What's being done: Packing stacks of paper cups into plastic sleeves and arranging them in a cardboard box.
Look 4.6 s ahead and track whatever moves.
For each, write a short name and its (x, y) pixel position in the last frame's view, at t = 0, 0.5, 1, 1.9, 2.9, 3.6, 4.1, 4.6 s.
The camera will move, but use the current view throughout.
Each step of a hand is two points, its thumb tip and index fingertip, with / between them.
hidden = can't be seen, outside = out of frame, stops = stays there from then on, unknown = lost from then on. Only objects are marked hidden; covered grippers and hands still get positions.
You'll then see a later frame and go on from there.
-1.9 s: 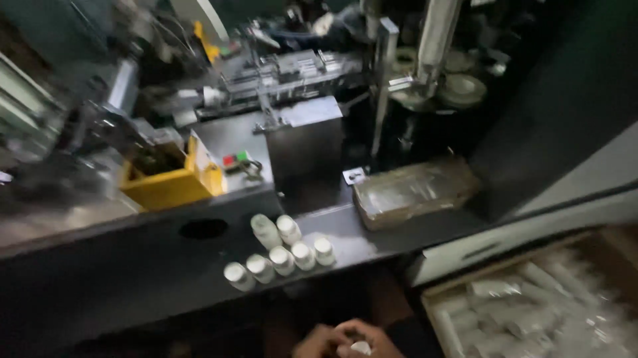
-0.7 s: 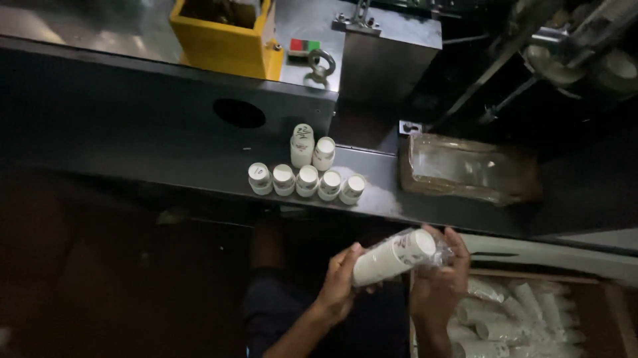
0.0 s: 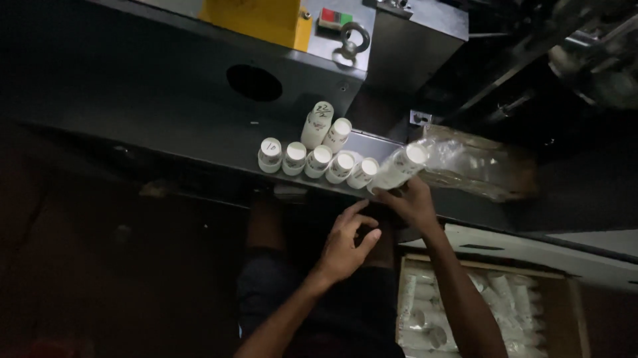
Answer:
tall paper cup stack in clear sleeve: (399, 167) (402, 168) (395, 254) (396, 343) hidden hidden hidden hidden
clear plastic sleeve: hidden hidden hidden hidden hidden (434, 215) (393, 252) (377, 296)
left hand: (377, 233)/(374, 223) (386, 227)/(381, 217) (382, 237)/(384, 222) (395, 301)/(397, 314) (410, 279)/(408, 263) (406, 261)/(412, 250) (383, 242)/(370, 259) (379, 271)/(368, 277)
right hand: (379, 193)/(386, 175) (380, 192)/(387, 170) (401, 224)/(403, 209) (416, 282)/(421, 282) (433, 306)/(431, 287) (427, 256)/(424, 244) (409, 258)/(410, 248) (399, 289)/(397, 286)

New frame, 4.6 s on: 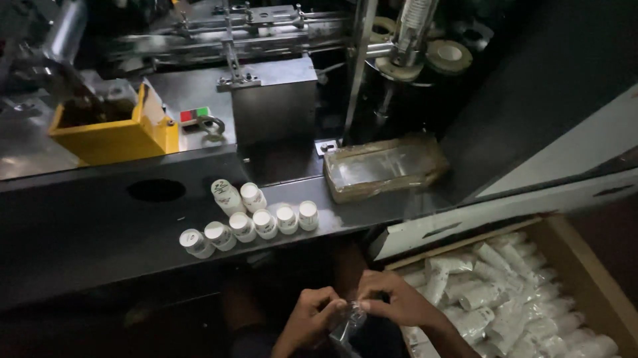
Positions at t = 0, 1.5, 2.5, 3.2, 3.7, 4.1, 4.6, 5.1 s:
short paper cup stack: (286, 220) (307, 240) (523, 315) hidden hidden hidden hidden hidden
clear plastic sleeve: (348, 323) (307, 237) (524, 315) hidden hidden hidden hidden hidden
clear plastic sleeve: hidden hidden hidden (406, 339) (363, 320) (345, 311) (322, 314) (290, 260)
left hand: (342, 298)/(337, 308) (287, 246)/(291, 249) (370, 296)/(368, 280) (406, 331)/(401, 316) (349, 303)/(349, 301) (340, 297)/(332, 290) (321, 289)/(315, 284) (260, 258)/(265, 256)
right hand: (361, 307)/(361, 305) (310, 244)/(306, 227) (480, 333)/(490, 317) (401, 336)/(412, 339) (366, 314)/(368, 299) (355, 306)/(357, 287) (332, 324)/(325, 315) (289, 234)/(283, 242)

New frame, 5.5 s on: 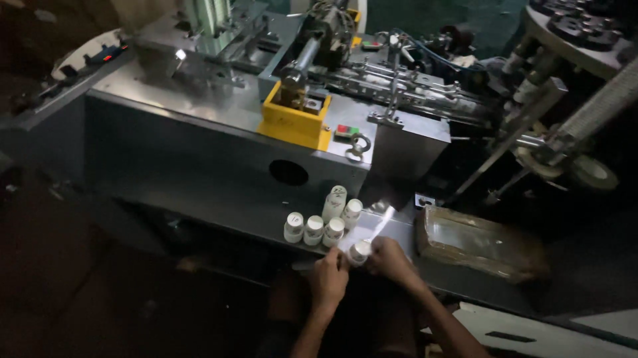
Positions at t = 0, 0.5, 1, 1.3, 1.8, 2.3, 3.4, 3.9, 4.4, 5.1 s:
short paper cup stack: (359, 252) (347, 238) (362, 252) (415, 315) (420, 342) hidden hidden hidden hidden hidden
small printed paper cup stack: (351, 212) (351, 212) (351, 212) (351, 212) (351, 212) (358, 218) (377, 225) (369, 220) stops
clear plastic sleeve: (365, 232) (368, 224) (362, 250) (420, 319) (420, 342) hidden hidden hidden hidden hidden
left hand: (344, 255)/(340, 255) (331, 237)/(329, 236) (339, 255)/(336, 257) (378, 276)/(381, 278) (405, 328)/(403, 318) (342, 293)/(338, 281) (346, 285)/(342, 275) (346, 300)/(345, 290) (450, 235)/(434, 206) (440, 240)/(448, 225)
right hand: (368, 252)/(367, 253) (352, 226)/(350, 223) (363, 260)/(360, 254) (367, 272)/(363, 271) (413, 351)/(413, 325) (354, 231)/(365, 210) (365, 232)/(372, 222) (458, 234)/(462, 228) (478, 236)/(474, 230) (468, 264)/(460, 255)

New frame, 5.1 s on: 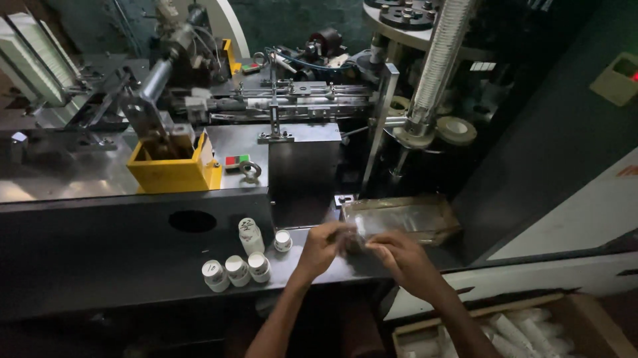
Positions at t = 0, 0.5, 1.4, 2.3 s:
short paper cup stack: (259, 266) (259, 266) (259, 266) (252, 278)
clear plastic sleeve: (357, 237) (336, 299) (272, 280) (252, 280)
left hand: (349, 237)/(352, 221) (317, 290)/(319, 308) (254, 284)/(256, 280) (230, 286)/(231, 284)
right hand: (376, 252)/(369, 246) (351, 296)/(349, 282) (280, 257)/(273, 262) (255, 263)/(254, 258)

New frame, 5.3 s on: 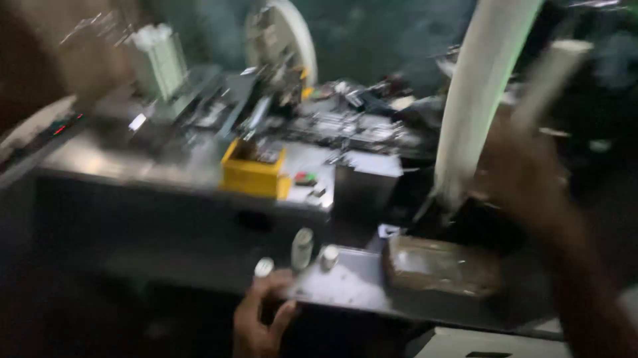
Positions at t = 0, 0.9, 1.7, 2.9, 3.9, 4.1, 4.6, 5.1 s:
long paper cup stack: (543, 89) (350, 272) (317, 258) (336, 269) (349, 279) (348, 277) (352, 260) (340, 253)
medium paper cup stack: hidden hidden (318, 306) (338, 312) (339, 316) (344, 313) (318, 320) (295, 320)
left hand: (288, 304)/(281, 284) (328, 319)/(314, 308) (328, 320)/(314, 305) (347, 328)/(334, 315) (348, 326)/(334, 306) (353, 328)/(339, 303) (332, 332)/(319, 312) (310, 332)/(299, 312)
right hand: (463, 166)/(467, 142) (329, 302)/(330, 277) (309, 282)/(310, 269) (331, 284)/(334, 261) (344, 294)/(347, 274) (343, 295)/(346, 268) (335, 277)/(338, 259) (319, 276)/(320, 262)

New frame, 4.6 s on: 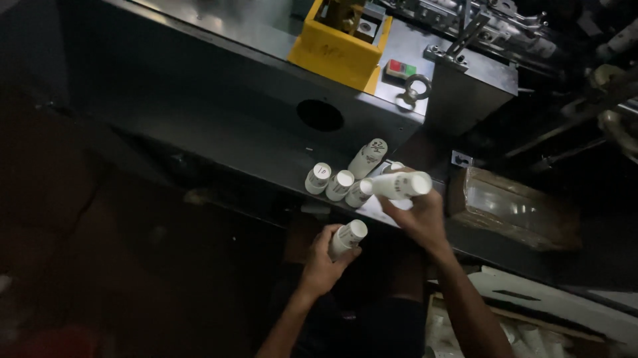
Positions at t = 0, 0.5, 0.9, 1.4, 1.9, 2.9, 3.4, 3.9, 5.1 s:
long paper cup stack: (401, 185) (390, 175) (399, 183) (449, 162) (411, 167) (430, 165) (448, 199) (416, 188) (408, 183)
medium paper cup stack: (347, 238) (321, 234) (333, 219) (340, 201) (357, 199) (393, 224) (385, 221) (406, 228) (421, 202)
left hand: (361, 253)/(348, 229) (337, 248)/(326, 226) (340, 234)/(331, 210) (356, 224)/(349, 185) (368, 222)/(367, 194) (395, 245)/(394, 213) (401, 236)/(387, 210) (417, 245)/(410, 212) (389, 256)/(381, 220)
right hand: (376, 201)/(383, 181) (359, 197)/(363, 181) (377, 203)/(386, 183) (404, 184)/(413, 169) (387, 195)/(396, 175) (406, 188)/(414, 170) (410, 227)/(414, 206) (411, 204)/(424, 173) (420, 218)/(435, 190)

